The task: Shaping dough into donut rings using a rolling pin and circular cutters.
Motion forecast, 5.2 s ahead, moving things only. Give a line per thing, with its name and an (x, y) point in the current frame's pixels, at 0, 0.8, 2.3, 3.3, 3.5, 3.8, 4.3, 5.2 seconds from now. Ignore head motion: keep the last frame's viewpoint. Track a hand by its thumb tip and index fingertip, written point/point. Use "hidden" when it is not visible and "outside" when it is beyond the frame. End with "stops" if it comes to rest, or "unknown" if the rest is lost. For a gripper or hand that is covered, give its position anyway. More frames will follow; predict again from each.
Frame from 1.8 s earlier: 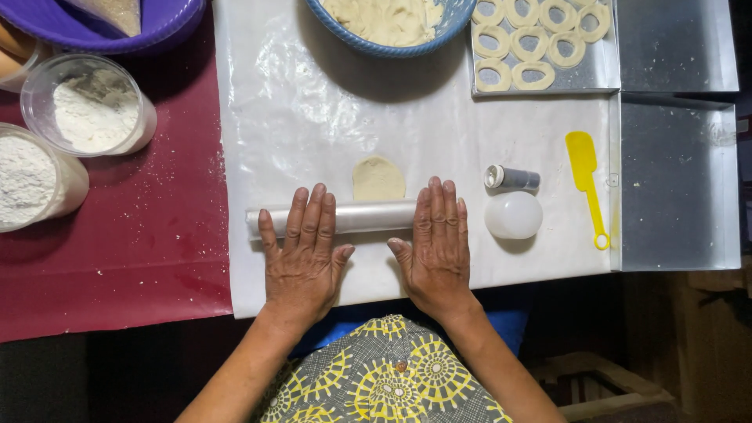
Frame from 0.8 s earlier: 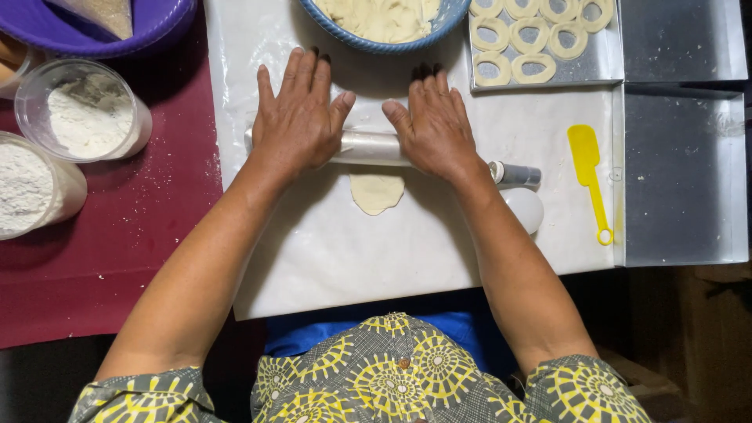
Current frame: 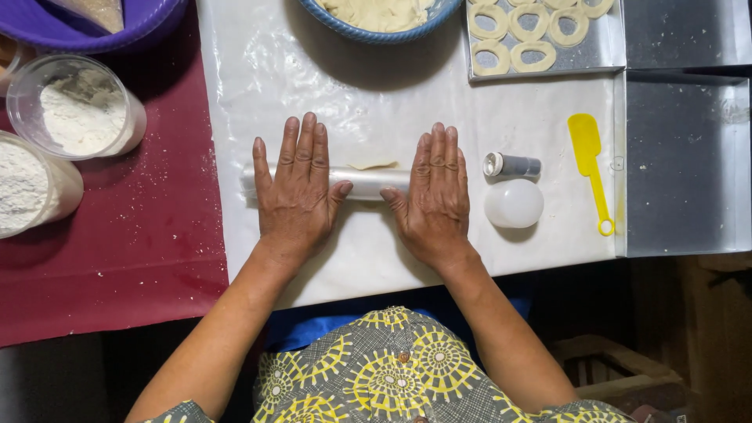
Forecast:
plastic-wrapped rolling pin: (350, 183) (357, 138) (380, 157) (377, 162) (371, 175) (372, 180) (385, 137) (387, 95)
left hand: (349, 182)/(318, 125) (347, 85)/(325, 66) (389, 133)/(393, 90) (377, 152)/(363, 93) (368, 184)/(353, 122) (359, 190)/(350, 132) (374, 91)/(359, 66) (356, 117)/(354, 74)
right hand: (384, 189)/(428, 135) (390, 88)/(414, 71) (408, 160)/(446, 124) (403, 173)/(444, 128) (394, 200)/(437, 149) (396, 207)/(435, 159) (415, 122)/(435, 107) (430, 124)/(430, 83)

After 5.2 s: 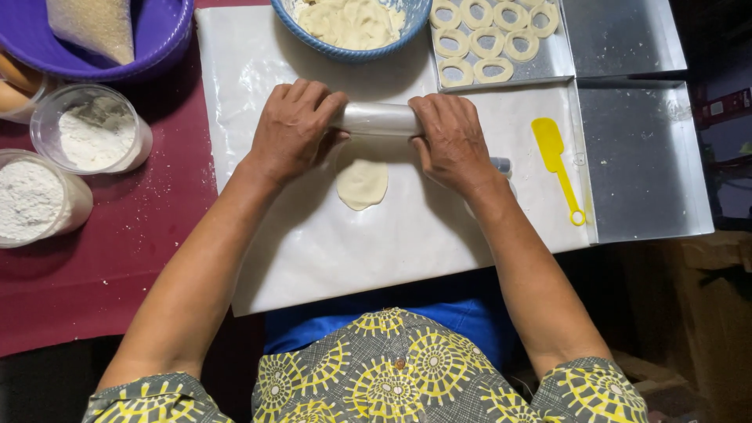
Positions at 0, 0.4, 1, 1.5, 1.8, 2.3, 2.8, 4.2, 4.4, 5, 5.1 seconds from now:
plastic-wrapped rolling pin: (374, 119) (347, 209) (329, 175) (330, 180) (335, 193) (343, 214) (347, 236) (354, 192) (356, 197) (364, 231) (366, 236)
left hand: (348, 139)/(343, 102) (325, 228)/(315, 195) (306, 144)/(287, 110) (312, 151)/(281, 110) (320, 185)/(289, 136) (328, 237)/(298, 186) (312, 258)/(309, 214) (345, 204)/(317, 164) (344, 213)/(320, 169) (329, 247)/(331, 209) (327, 246)/(334, 213)
right hand: (415, 143)/(412, 106) (389, 219)/(383, 179) (343, 135)/(362, 96) (347, 147)/(370, 99) (355, 177)/(381, 125) (363, 230)/(393, 172) (387, 255)/(393, 216) (376, 188)/(411, 137) (380, 203)/(416, 151) (407, 264)/(421, 224) (406, 257)/(419, 232)

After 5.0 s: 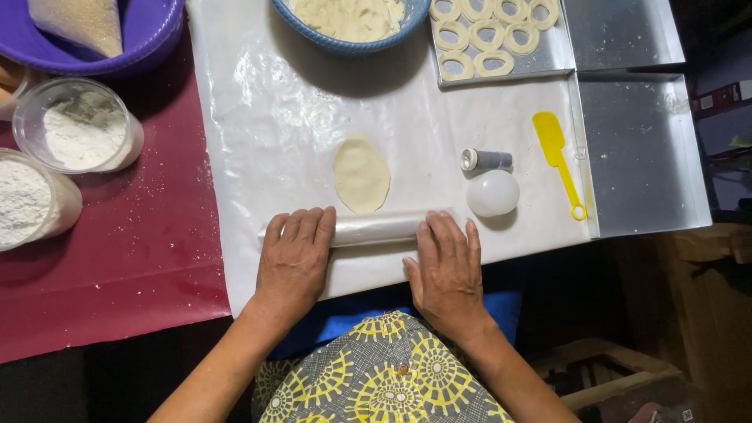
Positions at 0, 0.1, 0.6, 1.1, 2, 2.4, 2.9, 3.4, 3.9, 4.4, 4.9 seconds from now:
plastic-wrapped rolling pin: (362, 229) (365, 234) (367, 149) (357, 165) (339, 212) (302, 215) (188, 152) (181, 146) (177, 157) stops
white dome-shaped cutter: (492, 194) (492, 194) (492, 194) (492, 194) (492, 194) (492, 194) (504, 189) (456, 187) (366, 167) stops
left hand: (327, 247)/(328, 208) (325, 247)/(331, 212) (324, 148)/(342, 116) (352, 126)/(344, 89) (307, 219)/(308, 179) (288, 244)/(273, 212) (203, 210)/(149, 174) (222, 173)/(165, 131) (318, 159)/(301, 123) stops
right hand: (407, 263)/(422, 222) (406, 256)/(421, 231) (394, 149)/(403, 147) (371, 181)/(408, 139) (344, 291)/(365, 231) (414, 272)/(414, 253) (485, 202)/(525, 169) (445, 207)/(470, 159) (375, 193)/(364, 138) (373, 195)/(364, 141) (388, 177)/(368, 136)

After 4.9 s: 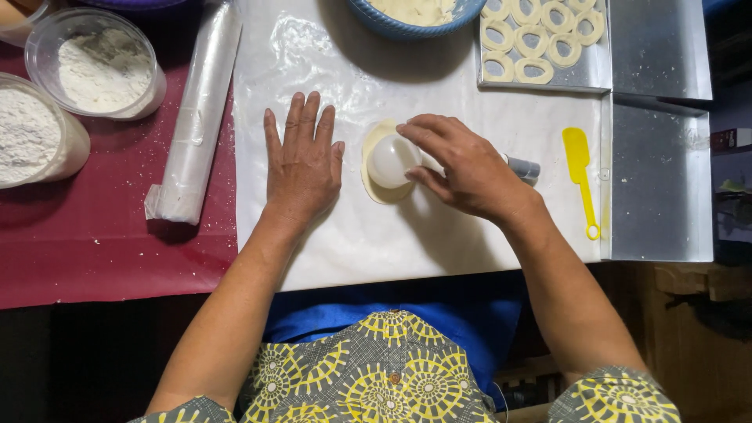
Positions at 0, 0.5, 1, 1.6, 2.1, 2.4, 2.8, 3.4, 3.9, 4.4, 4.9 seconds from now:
white dome-shaped cutter: (394, 161) (386, 162) (388, 164) (387, 164) (386, 166) (384, 167) (386, 162) (386, 164) (429, 144) (499, 123) (500, 121)
right hand: (411, 175)/(399, 129) (406, 194)/(375, 143) (405, 197)/(378, 141) (383, 189)/(398, 140) (406, 191)/(373, 147) (409, 186)/(369, 148) (415, 179)/(367, 156) (401, 187)/(373, 142) (446, 175)/(417, 120) (501, 145)/(500, 93) (523, 183)/(534, 157)

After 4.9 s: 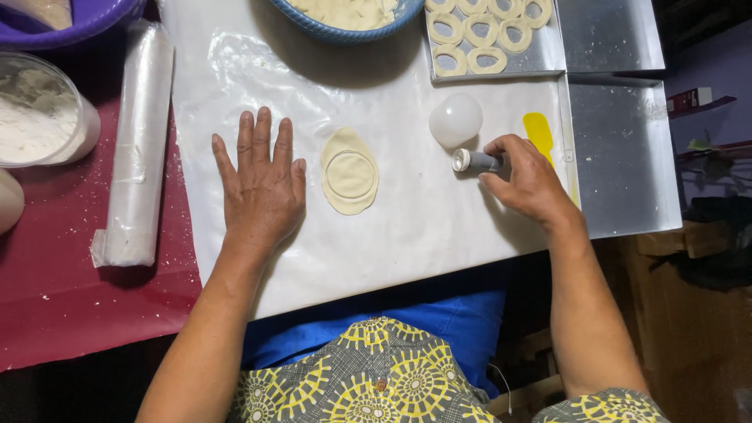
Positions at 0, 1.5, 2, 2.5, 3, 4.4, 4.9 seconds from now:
small gray tube cutter: (478, 162) (339, 173) (339, 176) (337, 178) (334, 180) (333, 183) (339, 180)
right hand: (484, 179)/(491, 152) (359, 180)/(344, 157) (361, 181)/(358, 161) (354, 180)/(368, 169) (352, 182)/(357, 172) (352, 182)/(349, 170) (364, 174)/(348, 167)

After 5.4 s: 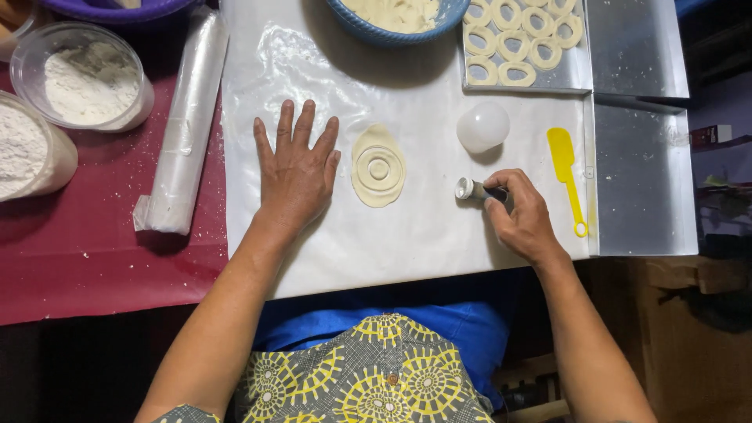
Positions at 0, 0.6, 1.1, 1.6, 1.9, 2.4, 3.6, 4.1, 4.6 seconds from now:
piece of pale dough: (377, 167) (377, 168) (387, 178) (376, 202) (370, 205) (374, 211) (319, 180) (319, 182) (307, 187)
small dough center disc: (378, 169) (378, 169) (378, 169) (378, 169) (378, 169) (378, 169) (369, 171) (382, 171) (316, 184)
left hand: (337, 156)/(336, 118) (363, 137)/(360, 138) (387, 170)/(385, 162) (368, 228)/(370, 214) (359, 217)/(349, 179) (368, 229)/(371, 204) (317, 190)/(319, 162) (316, 193)/(316, 173) (304, 197)/(310, 171)
right hand: (492, 202)/(491, 186) (388, 138)/(376, 121) (404, 162)/(411, 156) (404, 186)/(405, 166) (399, 201)/(400, 194) (385, 217)/(385, 200) (373, 176)/(374, 173) (386, 171)/(392, 170) (320, 190)/(324, 185)

